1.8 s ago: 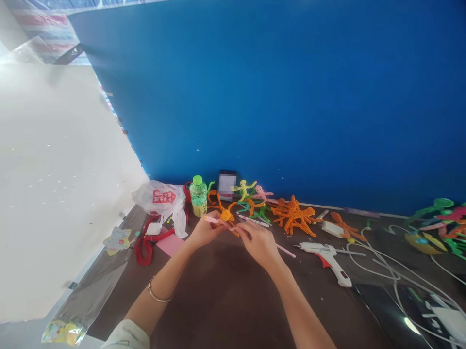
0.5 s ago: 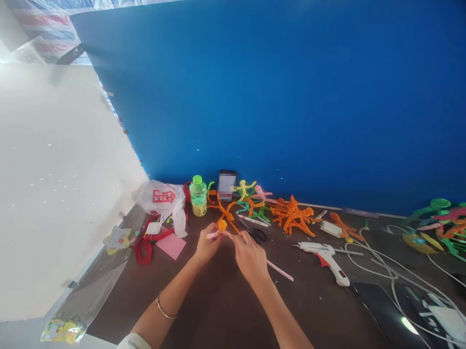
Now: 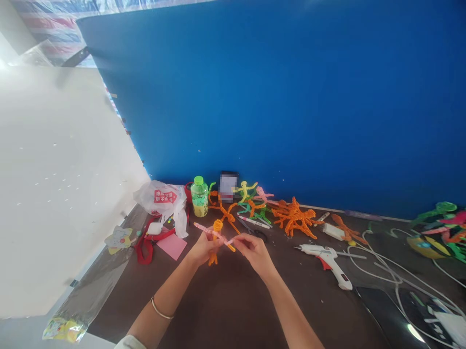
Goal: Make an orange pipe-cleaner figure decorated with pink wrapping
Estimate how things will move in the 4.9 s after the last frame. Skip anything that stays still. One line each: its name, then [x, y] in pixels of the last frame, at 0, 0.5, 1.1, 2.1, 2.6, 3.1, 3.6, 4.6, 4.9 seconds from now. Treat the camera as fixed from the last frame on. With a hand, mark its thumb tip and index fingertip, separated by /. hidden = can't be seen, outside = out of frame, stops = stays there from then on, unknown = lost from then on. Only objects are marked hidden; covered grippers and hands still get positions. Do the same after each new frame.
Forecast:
orange pipe-cleaner figure with pink-wrapped arms: [216, 237] [217, 233] [222, 239] [215, 236] [215, 234] [230, 241] [233, 242] [213, 236] [211, 237]
pink pipe cleaner: [234, 239] [228, 282] [234, 245] [245, 269] [236, 280] [280, 280] [286, 270] [231, 285] [233, 281]
left hand: [224, 239]/[219, 236] [226, 232]/[221, 233] [221, 242]/[221, 241] [222, 237]/[218, 236] [224, 234]/[219, 236] [226, 244]/[228, 244] [238, 248]/[231, 246] [227, 238]/[221, 236] [226, 236]/[221, 235]
right hand: [234, 240]/[232, 243] [228, 239]/[227, 243] [230, 246]/[228, 250] [232, 240]/[229, 245] [227, 243]/[227, 258] [239, 248]/[237, 253] [243, 256]/[241, 263] [230, 244]/[230, 244] [228, 245]/[224, 252]

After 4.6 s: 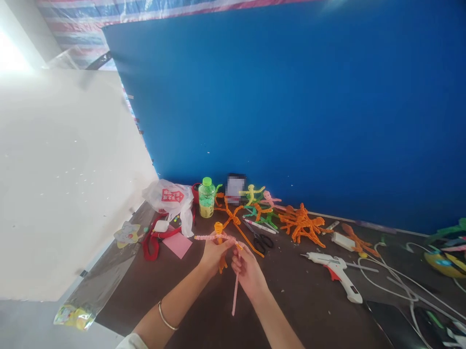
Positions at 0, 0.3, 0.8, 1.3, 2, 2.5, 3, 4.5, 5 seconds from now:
pink pipe cleaner: [236, 287] [238, 284] [276, 293] [282, 280] [264, 282] [239, 280] [242, 286] [281, 270] [253, 281]
left hand: [233, 240]/[227, 238] [233, 238]/[227, 237] [234, 241]/[229, 245] [235, 241]/[229, 243] [236, 251]/[228, 244] [234, 236]/[231, 236] unknown
right hand: [236, 246]/[236, 246] [234, 247]/[230, 254] [241, 253]/[235, 249] [243, 246]/[239, 247] [241, 249]/[243, 252] [238, 241]/[237, 246] [236, 242]/[236, 250] [239, 251]/[235, 255] [236, 260]/[236, 266]

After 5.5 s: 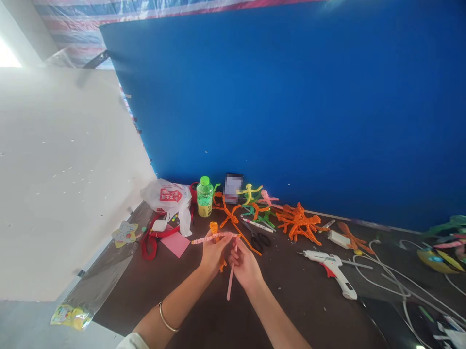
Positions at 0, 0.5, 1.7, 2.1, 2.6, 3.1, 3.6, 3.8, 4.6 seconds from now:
orange pipe-cleaner figure with pink-wrapped arms: [215, 236] [230, 247] [224, 229] [222, 237] [219, 237] [227, 240] [226, 231] [225, 232] [222, 235]
pink pipe cleaner: [232, 274] hidden [237, 247] [243, 271] [241, 274] [273, 266] [273, 258] [275, 264] [247, 281]
left hand: [231, 234]/[226, 234] [230, 245]/[232, 244] [233, 241]/[227, 237] [232, 237]/[226, 237] [232, 235]/[226, 235] [231, 237]/[225, 244] [229, 238]/[224, 238] [230, 243]/[225, 240] [228, 247]/[223, 237]
right hand: [236, 237]/[236, 241] [232, 247]/[231, 250] [237, 247]/[236, 253] [241, 242]/[241, 248] [236, 236]/[235, 243] [243, 242]/[236, 239] [242, 250]/[234, 249] [237, 250]/[234, 254] [240, 254]/[238, 248]

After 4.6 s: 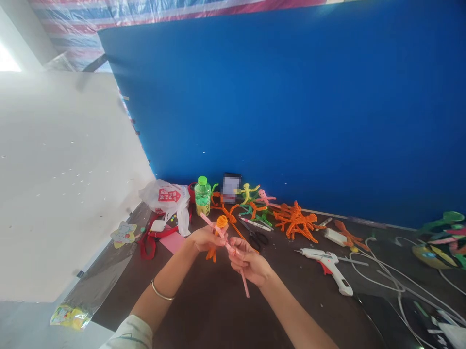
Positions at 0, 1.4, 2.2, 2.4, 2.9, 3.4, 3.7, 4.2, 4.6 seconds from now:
orange pipe-cleaner figure with pink-wrapped arms: [219, 233] [221, 229] [219, 234] [217, 235] [216, 235] [211, 237] [209, 235] stops
pink pipe cleaner: [243, 277] [246, 258] [243, 251] [243, 252] [246, 256] [241, 258] [236, 239] [231, 228] [231, 230]
black-handled scissors: [255, 237] [255, 237] [255, 237] [255, 237] [255, 237] [255, 237] [254, 236] [274, 248] [237, 266]
left hand: [225, 244]/[220, 235] [217, 223]/[223, 234] [223, 232]/[224, 231] [223, 232]/[221, 232] [223, 233]/[222, 232] [224, 234]/[217, 235] [220, 231]/[213, 231] [217, 228]/[210, 229] [214, 226]/[209, 228]
right hand: [236, 251]/[234, 246] [240, 233]/[239, 236] [239, 234]/[238, 237] [237, 235]/[235, 237] [235, 238]/[234, 244] [231, 239]/[228, 241] [257, 236]/[258, 236] [276, 250]/[279, 252] [233, 266]/[242, 278]

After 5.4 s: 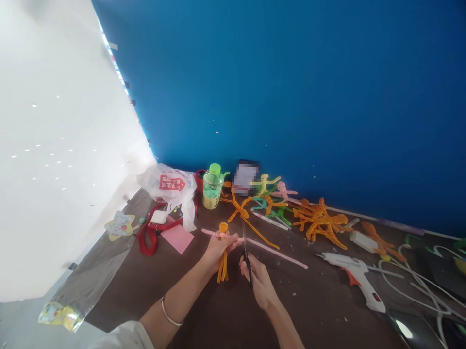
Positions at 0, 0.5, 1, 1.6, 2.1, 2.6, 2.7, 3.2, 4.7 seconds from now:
orange pipe-cleaner figure with pink-wrapped arms: [224, 240] [225, 242] [223, 241] [220, 238] [230, 236] [239, 240] [237, 237] [246, 242] [232, 225]
pink pipe cleaner: [280, 255] [277, 246] [257, 231] [257, 231] [257, 231] [257, 231] [257, 231] [257, 231] [265, 232]
black-handled scissors: [247, 258] [249, 257] [247, 257] [253, 253] [259, 255] stops
left hand: [236, 234]/[228, 233] [238, 236]/[229, 236] [237, 234]/[227, 235] [233, 231]/[227, 232] [235, 234]/[234, 229] [238, 241]/[243, 238] [237, 239]/[239, 232] [246, 246]/[242, 238] [230, 227]/[232, 233]
right hand: [240, 261]/[242, 269] [244, 259]/[240, 264] [242, 260]/[244, 270] [247, 255]/[255, 268] [262, 257]/[258, 255] [261, 235]/[262, 232] [263, 237]/[264, 233] [254, 241]/[251, 241] [260, 243]/[252, 238]

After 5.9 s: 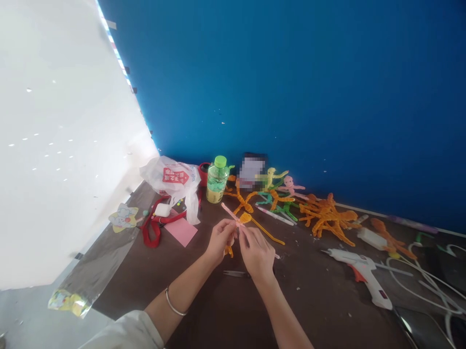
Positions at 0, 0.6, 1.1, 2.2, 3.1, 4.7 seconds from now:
orange pipe-cleaner figure with pink-wrapped arms: [240, 225] [238, 226] [248, 242] [241, 229] [241, 233] [233, 222]
left hand: [235, 222]/[237, 227] [234, 222]/[232, 228] [244, 238]/[243, 243] [238, 227]/[238, 233] [236, 230]/[231, 235] [236, 226]/[234, 230]
right hand: [242, 232]/[238, 226] [250, 239]/[247, 235] [261, 234]/[259, 238] [253, 243]/[245, 242] [251, 238]/[250, 238] [240, 236]/[232, 233]

